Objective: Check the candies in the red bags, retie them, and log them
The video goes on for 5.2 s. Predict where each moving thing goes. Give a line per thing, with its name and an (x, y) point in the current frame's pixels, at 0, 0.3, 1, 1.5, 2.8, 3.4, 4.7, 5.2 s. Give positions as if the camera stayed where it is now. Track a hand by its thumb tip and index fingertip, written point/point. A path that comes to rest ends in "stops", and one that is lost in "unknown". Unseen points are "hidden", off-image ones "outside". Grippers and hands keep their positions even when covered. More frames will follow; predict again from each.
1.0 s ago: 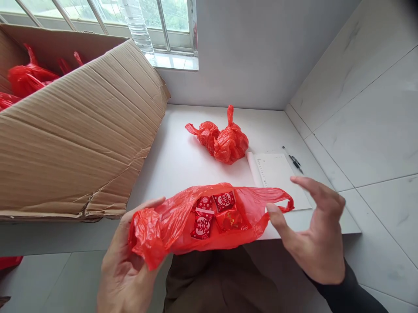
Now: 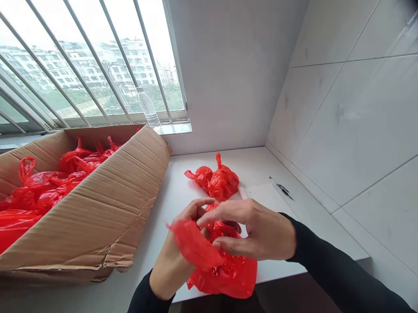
red plastic bag of candies: (221, 259) (216, 245) (205, 252) (198, 248) (206, 250) (207, 249) (210, 246) (209, 247)
left hand: (219, 229)/(220, 211) (195, 205)/(200, 206) (202, 204)/(204, 225) (194, 208)/(197, 212) (190, 229)/(206, 215) (190, 233)/(201, 213) (195, 231)/(207, 227) (193, 225)/(199, 220)
right hand: (219, 241)/(201, 225) (221, 215)/(211, 207) (201, 198)/(185, 192) (211, 216)/(216, 225) (205, 215)/(194, 213) (206, 220)/(204, 219) (218, 213)/(218, 214) (214, 220)/(210, 217)

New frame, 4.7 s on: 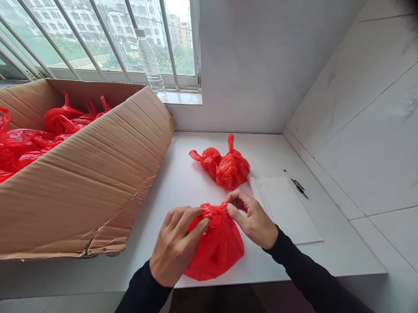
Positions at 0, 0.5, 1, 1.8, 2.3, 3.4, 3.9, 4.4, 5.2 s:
red plastic bag of candies: (214, 245) (213, 244) (216, 246) (222, 243) (212, 246) (224, 239) (214, 247) (216, 235) (215, 237)
left hand: (197, 224)/(212, 222) (194, 215)/(202, 211) (199, 216)/(202, 217) (171, 239)/(191, 246) (158, 246)/(168, 265) (181, 257)/(182, 279) (184, 243)/(183, 273) (221, 262)/(216, 264) (222, 257)/(219, 262)
right hand: (227, 206)/(227, 207) (221, 214)/(216, 209) (223, 214)/(216, 214) (254, 185)/(249, 181) (263, 184)/(259, 188) (237, 177)/(241, 196) (221, 241)/(211, 219) (232, 235)/(217, 216) (227, 242)/(210, 224)

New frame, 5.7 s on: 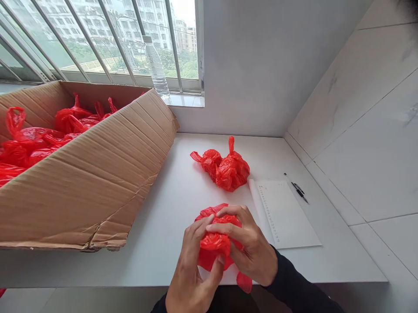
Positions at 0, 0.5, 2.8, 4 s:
red plastic bag of candies: (233, 171) (233, 171) (228, 177) (215, 233)
left hand: (217, 251)/(214, 219) (199, 234)/(209, 234) (189, 231)/(195, 223) (171, 225)/(174, 220)
right hand: (223, 240)/(207, 231) (231, 220)/(236, 230) (226, 189)/(226, 190) (254, 207)/(256, 220)

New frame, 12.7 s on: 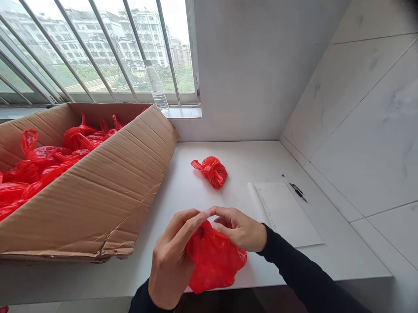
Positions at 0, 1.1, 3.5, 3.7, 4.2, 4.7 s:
left hand: (192, 229)/(212, 217) (183, 265)/(192, 235) unknown
right hand: (211, 220)/(200, 222) (239, 208)/(235, 211) (239, 229)/(232, 229) (238, 230)/(231, 230) (232, 210)/(227, 206) (216, 201)/(211, 192)

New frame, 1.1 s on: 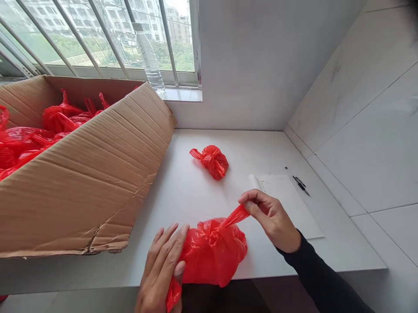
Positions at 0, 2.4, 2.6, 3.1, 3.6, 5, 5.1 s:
small red plastic bag of candies: (214, 162) (214, 162) (214, 162) (214, 162) (211, 170) (223, 229) (215, 231)
right hand: (242, 203)/(236, 206) (239, 223)/(230, 222) (238, 224)/(229, 223) (232, 203)/(226, 198) (214, 193)/(209, 184) (230, 212)/(231, 212) (243, 206)/(243, 212)

